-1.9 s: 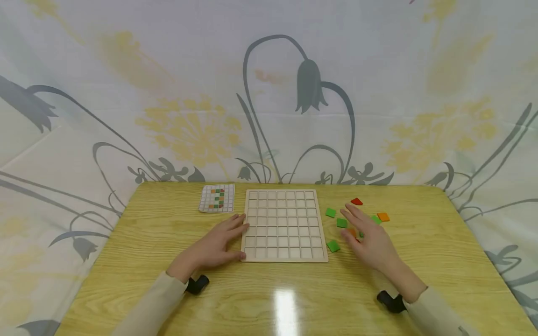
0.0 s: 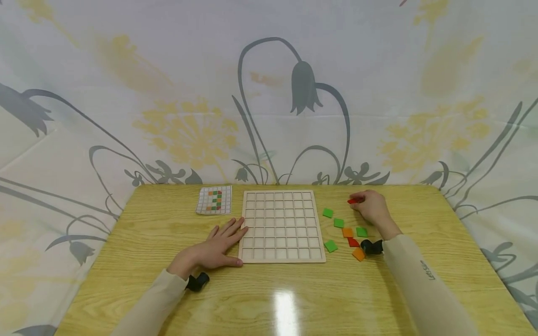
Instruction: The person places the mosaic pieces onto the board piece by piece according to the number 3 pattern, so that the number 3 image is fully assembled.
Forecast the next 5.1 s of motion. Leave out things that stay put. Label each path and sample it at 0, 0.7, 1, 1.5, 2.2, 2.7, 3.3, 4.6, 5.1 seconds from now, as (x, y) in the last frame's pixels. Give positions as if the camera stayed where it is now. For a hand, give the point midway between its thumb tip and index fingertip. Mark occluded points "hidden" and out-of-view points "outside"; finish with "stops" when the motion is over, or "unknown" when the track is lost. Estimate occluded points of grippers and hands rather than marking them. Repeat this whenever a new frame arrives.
red quarter-circle tile: (356, 201) (354, 197) (354, 196) (338, 197) (296, 201) (290, 202) stops
right hand: (352, 201) (351, 198) (352, 196) (336, 197) (298, 197) (291, 198) (289, 199) (297, 197) (314, 196)

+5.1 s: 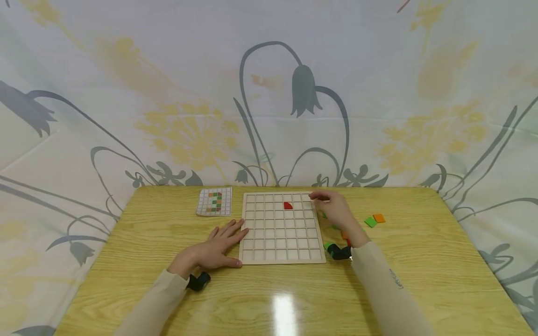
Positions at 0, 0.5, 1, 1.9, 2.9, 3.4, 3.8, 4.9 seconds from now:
green square tile: (324, 216) (324, 216) (324, 216) (327, 214) (329, 212) (316, 213) (299, 212) (280, 207)
right hand: (314, 197) (327, 205) (328, 211) (328, 211) (329, 211) (316, 210) (300, 210) (281, 208)

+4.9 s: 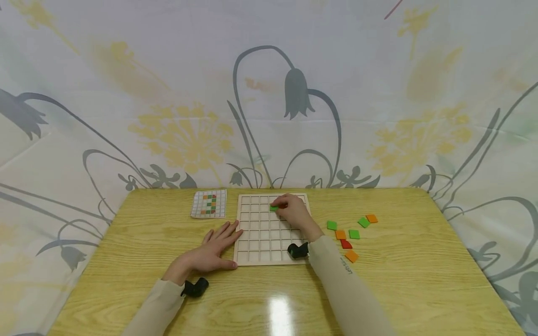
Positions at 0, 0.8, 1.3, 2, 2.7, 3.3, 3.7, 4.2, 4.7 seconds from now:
right hand: (275, 209) (275, 208) (282, 197) (305, 198) (330, 216) (337, 230) stops

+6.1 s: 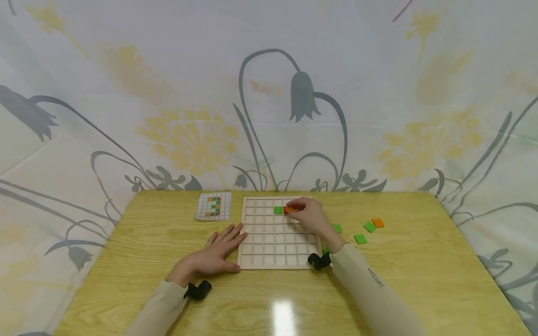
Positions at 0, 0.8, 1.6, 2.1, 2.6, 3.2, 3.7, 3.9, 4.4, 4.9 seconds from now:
orange square tile: (289, 210) (271, 208) stops
right hand: (289, 210) (271, 210) (271, 208) (270, 210) (269, 209) (278, 202) (302, 204) (314, 207) (331, 220) (336, 225)

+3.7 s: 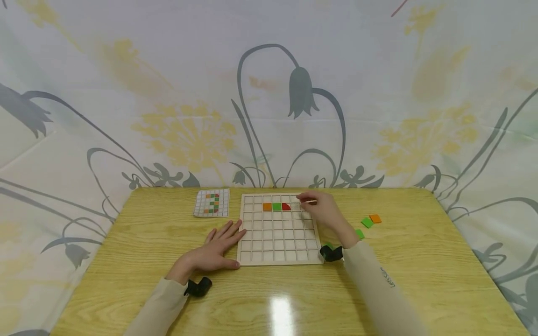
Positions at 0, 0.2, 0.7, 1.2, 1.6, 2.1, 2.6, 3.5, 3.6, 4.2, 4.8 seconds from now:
green square tile: (334, 224) (334, 224) (334, 224) (334, 224) (334, 224) (327, 218) (309, 217) (289, 215) stops
right hand: (301, 201) (312, 204) (329, 216) (334, 221) (334, 221) (326, 218) (309, 218) (290, 214) stops

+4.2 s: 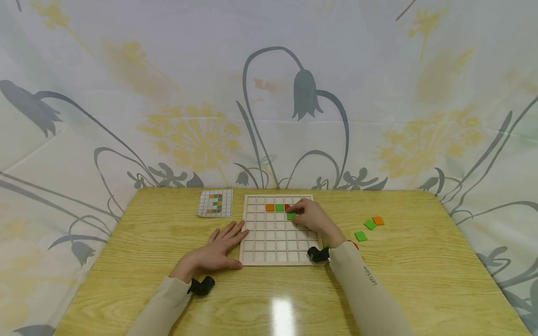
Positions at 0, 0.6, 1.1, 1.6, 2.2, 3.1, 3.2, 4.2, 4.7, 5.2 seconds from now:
orange square tile: (358, 257) (358, 257) (358, 257) (358, 257) (358, 257) (358, 257) (358, 257) (358, 257) (358, 254) (339, 238)
right hand: (292, 215) (290, 216) (290, 215) (303, 209) (326, 215) (353, 238) (353, 240) (355, 257) (356, 254) (338, 236)

